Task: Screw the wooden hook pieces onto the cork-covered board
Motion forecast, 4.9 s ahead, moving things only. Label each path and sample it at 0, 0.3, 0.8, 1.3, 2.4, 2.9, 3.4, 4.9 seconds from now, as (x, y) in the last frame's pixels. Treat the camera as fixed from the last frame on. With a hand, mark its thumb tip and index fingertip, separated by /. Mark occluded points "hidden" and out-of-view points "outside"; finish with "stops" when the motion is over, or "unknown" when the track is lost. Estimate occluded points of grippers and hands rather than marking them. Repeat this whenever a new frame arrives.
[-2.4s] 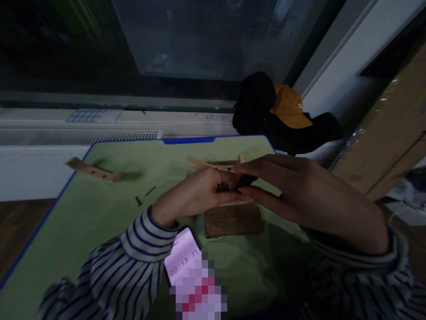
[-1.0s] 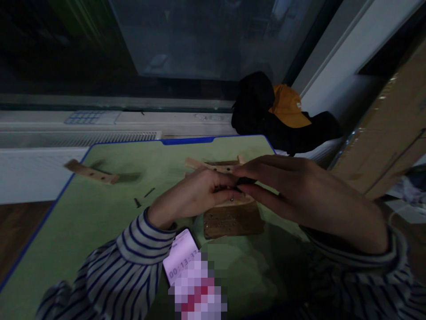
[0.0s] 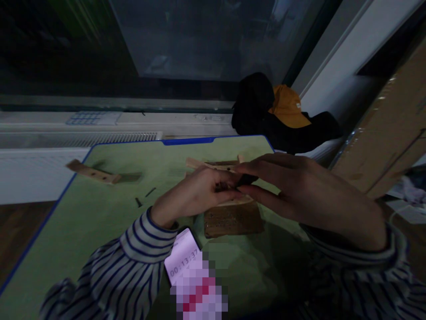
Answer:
left hand: (243, 194)/(239, 197) (240, 194)/(244, 197) (241, 195)/(244, 197) (242, 194)/(242, 197) (243, 196)/(243, 197) (242, 196)/(245, 196) (241, 193)/(244, 197) (233, 202)/(236, 200)

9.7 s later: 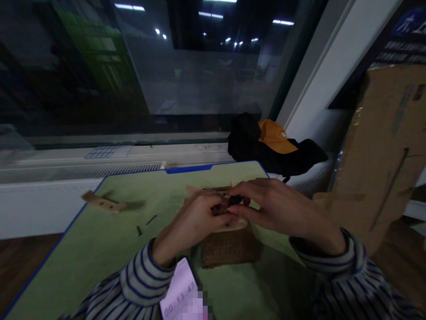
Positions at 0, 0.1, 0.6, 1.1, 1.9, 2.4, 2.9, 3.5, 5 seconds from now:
left hand: (233, 214)/(228, 216) (233, 213)/(228, 217) (236, 215)/(234, 215) (237, 215)/(233, 220) (236, 218)/(230, 221) (239, 220)/(235, 221) (238, 223)/(239, 226) (236, 221)/(237, 221) (236, 221)/(231, 224)
right hand: (233, 209)/(227, 197) (233, 210)/(224, 195) (232, 210)/(223, 205) (232, 213)/(223, 197) (234, 212)/(223, 203) (234, 213)/(227, 204) (234, 215)/(229, 211) (235, 216)/(224, 212) (231, 220)/(216, 202)

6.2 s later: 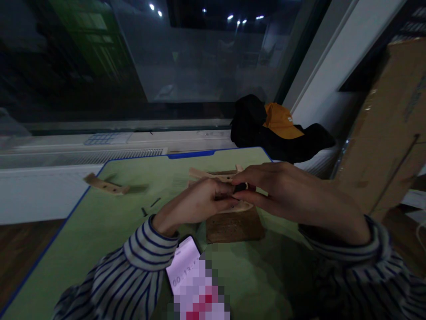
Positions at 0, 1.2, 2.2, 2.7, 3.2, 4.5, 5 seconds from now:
right hand: (238, 196)/(228, 187) (236, 196)/(227, 185) (240, 193)/(234, 192) (237, 198)/(226, 185) (237, 195)/(235, 192) (237, 195)/(231, 193) (238, 197)/(228, 188)

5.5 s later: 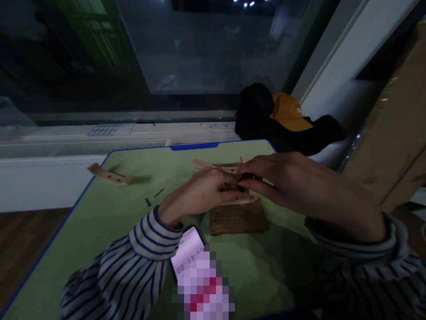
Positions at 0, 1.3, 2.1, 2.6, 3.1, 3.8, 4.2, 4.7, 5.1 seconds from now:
left hand: (246, 196)/(249, 195) (245, 194)/(244, 200) (241, 194)/(246, 196) (242, 195)/(244, 198) (245, 194)/(240, 197) (244, 193)/(240, 196) (239, 193)/(243, 198) stops

